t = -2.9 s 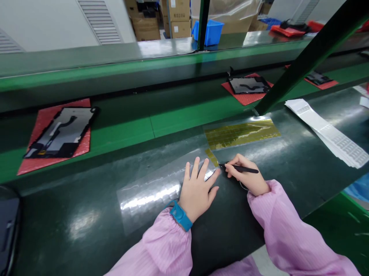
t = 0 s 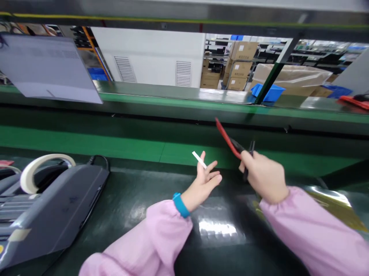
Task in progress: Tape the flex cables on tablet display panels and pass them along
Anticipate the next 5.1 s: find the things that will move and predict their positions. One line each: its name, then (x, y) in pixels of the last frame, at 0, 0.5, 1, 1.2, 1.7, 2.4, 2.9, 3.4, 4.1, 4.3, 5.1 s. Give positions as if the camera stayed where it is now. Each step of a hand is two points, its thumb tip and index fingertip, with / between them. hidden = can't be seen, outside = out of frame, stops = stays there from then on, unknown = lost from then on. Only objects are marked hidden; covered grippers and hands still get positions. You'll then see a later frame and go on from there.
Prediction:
black tweezers: (250, 157) (235, 202) (238, 232) (233, 242) (235, 260) (231, 264) (229, 263) (229, 268) (231, 271) (231, 272) (247, 252)
tablet display panel with flex cable: (238, 146) (205, 189) (194, 189) (193, 188) (198, 192) (200, 187) (203, 187) (201, 186) (204, 189) stops
red bubble wrap sleeve: (228, 140) (194, 183) (192, 188) stops
white tape strip: (199, 159) (164, 162) (169, 200) (171, 220) (190, 234) (196, 234) (197, 235) (196, 232) (204, 239) (205, 239) (189, 228)
small yellow tape piece: hidden hidden (207, 218) (203, 223) (205, 234) stops
left hand: (226, 179)/(204, 152) (194, 178)/(178, 160) (178, 219)/(179, 201) (181, 229)/(184, 202) (193, 238)/(197, 217) (192, 238)/(204, 211) (192, 236)/(206, 214) (191, 236)/(203, 208) (194, 237)/(201, 232) (194, 237)/(202, 231) (188, 232)/(199, 217)
right hand: (246, 161)/(245, 164) (219, 201)/(222, 204) (231, 222)/(227, 227) (224, 228)/(224, 240) (225, 248)/(225, 255) (222, 250)/(224, 259) (219, 252)/(219, 255) (217, 256)/(219, 258) (216, 256)/(218, 258) (216, 255)/(218, 258) (240, 254)/(236, 250)

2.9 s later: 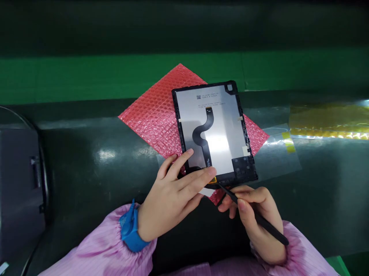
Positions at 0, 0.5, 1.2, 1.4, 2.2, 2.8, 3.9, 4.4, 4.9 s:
black tweezers: (254, 214) (251, 215) (253, 218) (254, 218) (293, 215) (290, 234) (223, 126) (220, 125) (219, 124)
tablet display panel with flex cable: (214, 135) (213, 135) (214, 134) (213, 134) (214, 139) (210, 143) (203, 142) (203, 144) (202, 145)
white tape strip: (207, 192) (207, 192) (215, 189) (216, 189) (194, 195) (225, 263) (194, 146) (192, 145) (190, 145)
left hand: (198, 188)/(218, 167) (197, 188)/(218, 168) (202, 190)/(210, 183) (202, 190)/(211, 182) (195, 191)/(210, 176) (215, 247)/(238, 225) (209, 194)/(213, 181) (216, 198)/(212, 182) (215, 195)/(212, 182)
right hand: (237, 202)/(238, 206) (233, 203)/(235, 205) (231, 203)/(234, 205) (231, 202)/(234, 204) (278, 214)/(275, 213) (249, 248)/(288, 242) (194, 140)/(219, 131) (192, 137)/(217, 128) (191, 136)/(216, 129)

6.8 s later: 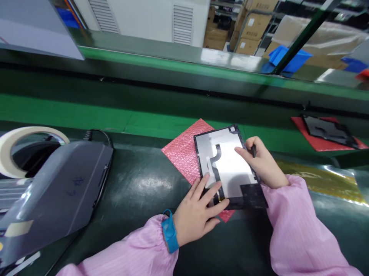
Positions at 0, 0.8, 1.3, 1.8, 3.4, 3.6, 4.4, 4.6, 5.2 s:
black tweezers: (253, 152) (293, 124) (316, 109) hidden (278, 185) (274, 188) (319, 206) stops
tablet display panel with flex cable: (227, 167) (199, 109) stops
red bubble wrap sleeve: (205, 163) (187, 103) stops
tablet display panel with flex cable: (329, 131) (321, 125) (303, 110) hidden (237, 175) (237, 176) (233, 163) stops
red bubble wrap sleeve: (325, 136) (317, 128) (292, 110) hidden (234, 174) (234, 175) (233, 163) stops
left hand: (219, 220)/(227, 201) (209, 215)/(227, 199) (225, 185)/(240, 169) (261, 146)/(324, 112) (209, 150)/(222, 154) (213, 155)/(212, 151) (272, 199)/(285, 199) (270, 199)/(282, 198) (271, 200)/(285, 199)
right hand: (237, 148)/(251, 150) (297, 130)/(306, 133) (293, 119)/(313, 113) unknown

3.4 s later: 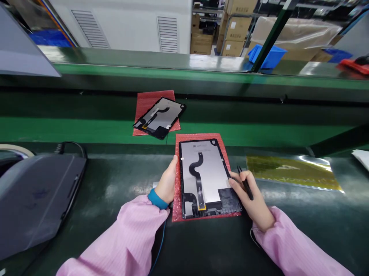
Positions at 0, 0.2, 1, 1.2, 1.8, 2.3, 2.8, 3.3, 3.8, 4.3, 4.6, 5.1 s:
black tweezers: (245, 183) (242, 187) (286, 201) (284, 200) (285, 200) (284, 197) (288, 200) (249, 224) (237, 226) (236, 225) stops
tablet display panel with flex cable: (206, 176) (207, 178) (205, 165) (205, 165) (205, 165) (205, 165) (205, 165) (205, 165) (207, 173) stops
red bubble wrap sleeve: (203, 176) (203, 177) (204, 166) stops
small yellow tape piece: hidden hidden (252, 186) (252, 186) (252, 186) (253, 184) (256, 188) (216, 210) (207, 208) stops
left hand: (180, 154)/(196, 157) (182, 159)/(186, 154) (242, 198)/(255, 196) (242, 198)/(254, 196) (243, 199)/(257, 197) (243, 199)/(256, 196) (244, 186)/(256, 177) (188, 203)/(201, 208) (195, 211)/(204, 208) (194, 212)/(202, 210) (194, 212)/(203, 211) (198, 213)/(202, 210)
right hand: (231, 181)/(242, 183) (228, 182)/(238, 186) (266, 189)/(271, 196) (263, 188)/(268, 195) (263, 187)/(269, 195) (263, 185)/(270, 194) (272, 189)/(279, 200) (232, 212)/(240, 222) (217, 215)/(225, 222) (216, 214)/(222, 221) (214, 213)/(221, 222) (213, 210)/(221, 222)

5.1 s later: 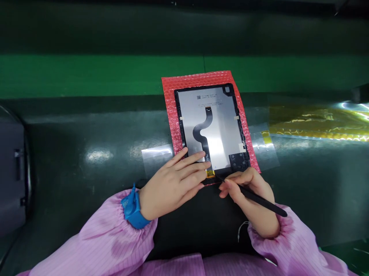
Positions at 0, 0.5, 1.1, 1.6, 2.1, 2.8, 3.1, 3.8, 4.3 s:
black tweezers: (253, 196) (251, 196) (263, 192) (282, 204) (260, 216) (305, 212) (264, 150) (215, 131) (214, 131)
tablet display panel with flex cable: (210, 132) (210, 132) (211, 132) (214, 145) (214, 145) (214, 145) (213, 142) (207, 140) (208, 141)
white tape strip: hidden hidden hidden hidden outside (262, 199) (232, 144) (197, 136) (198, 136)
left hand: (202, 183)/(207, 178) (201, 183)/(208, 178) (202, 186)/(215, 176) (93, 233)/(100, 222) outside (215, 230)/(223, 196) (206, 177)/(206, 157) (203, 169)/(203, 151) (202, 169)/(204, 151)
right hand: (222, 180)/(232, 192) (223, 183)/(234, 190) (235, 176)/(244, 182) (254, 189)/(258, 194) (233, 213)/(234, 204) (257, 204)/(279, 197) (228, 151)/(250, 142) (188, 139)/(210, 135) (191, 138)/(208, 135)

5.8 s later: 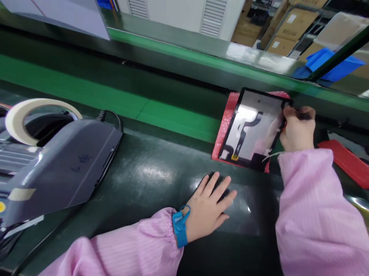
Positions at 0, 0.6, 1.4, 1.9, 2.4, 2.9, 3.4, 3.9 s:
black tweezers: (303, 115) (328, 159) hidden hidden (332, 208) (355, 208) (270, 197) (318, 206)
tablet display panel with flex cable: (254, 129) (224, 115) stops
red bubble wrap sleeve: (249, 129) (222, 117) stops
tablet display panel with flex cable: (351, 146) (347, 149) (251, 144) (186, 140) (237, 163) (259, 177) (226, 184) (227, 185)
red bubble wrap sleeve: (346, 161) (328, 152) (325, 139) (320, 117) (266, 169) (232, 201) (238, 200) (244, 199)
left hand: (229, 216)/(235, 192) (227, 211)/(231, 191) (227, 209)/(238, 190) (268, 185)/outside unknown
right hand: (285, 109)/(302, 110) (320, 159)/(328, 156) unknown

